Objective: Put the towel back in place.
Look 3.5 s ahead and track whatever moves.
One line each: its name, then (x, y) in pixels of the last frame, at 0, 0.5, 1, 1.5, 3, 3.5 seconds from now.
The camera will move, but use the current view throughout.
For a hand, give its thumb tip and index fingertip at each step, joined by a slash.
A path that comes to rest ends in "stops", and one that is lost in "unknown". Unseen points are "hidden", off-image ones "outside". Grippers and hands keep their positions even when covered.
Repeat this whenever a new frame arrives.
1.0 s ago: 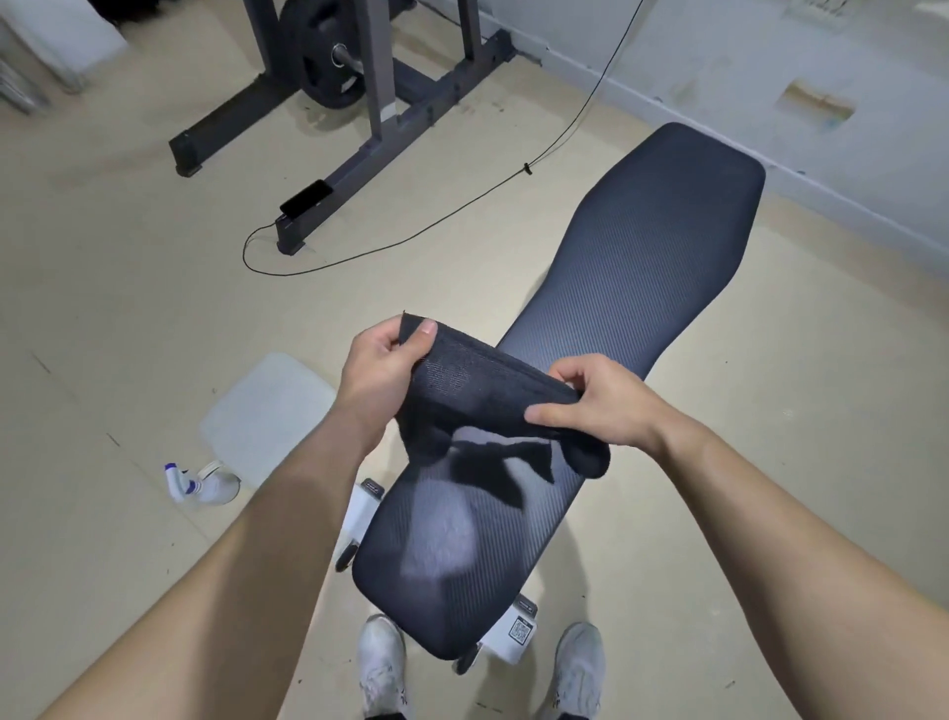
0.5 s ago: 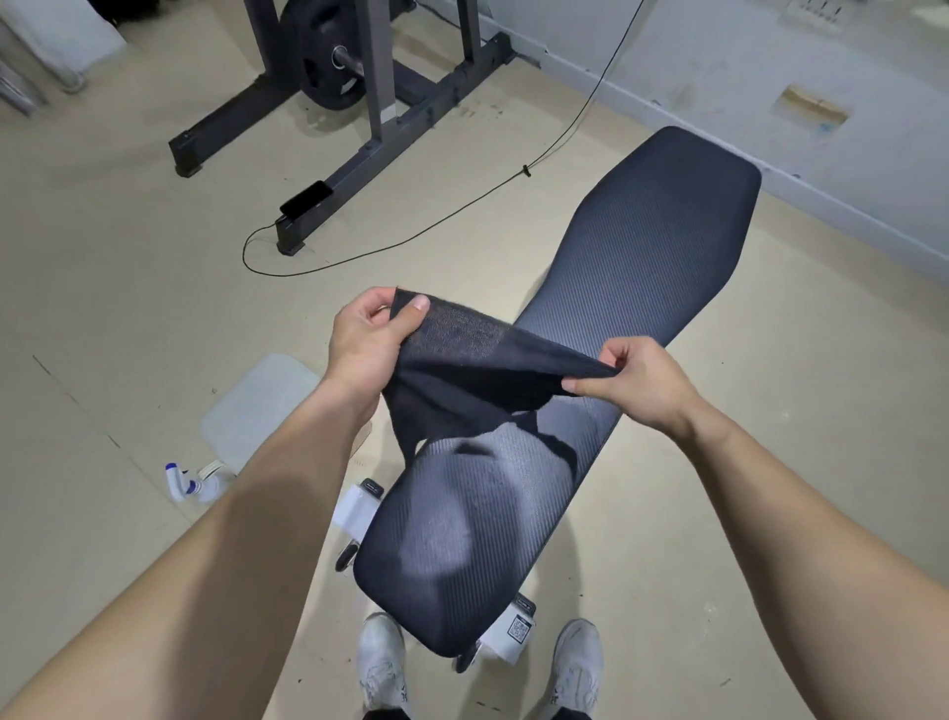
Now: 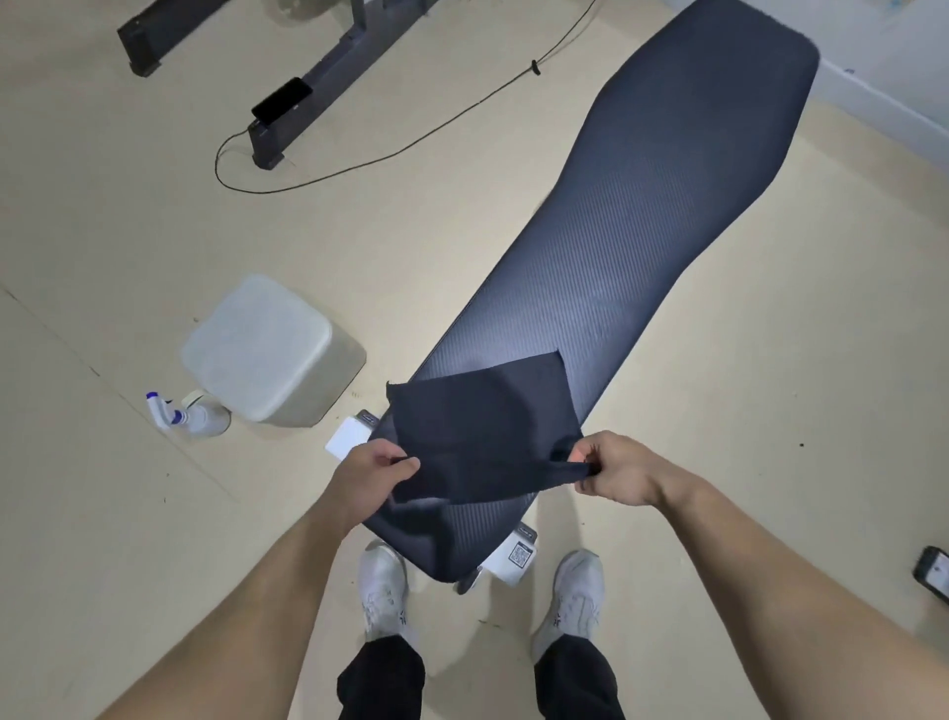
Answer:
black towel: (483, 426) (481, 421) (470, 415) (493, 408) (366, 421) (213, 417)
left hand: (416, 459)/(410, 467) (398, 393)/(397, 395) (400, 398)/(394, 374) (435, 398)/(433, 394) (355, 446)/(360, 415) (183, 430)/(179, 397)
right hand: (585, 485)/(577, 481) (560, 376)/(545, 380) (490, 412)/(488, 399) (434, 459)/(441, 459) (343, 402)/(340, 402) (232, 386)/(230, 380)

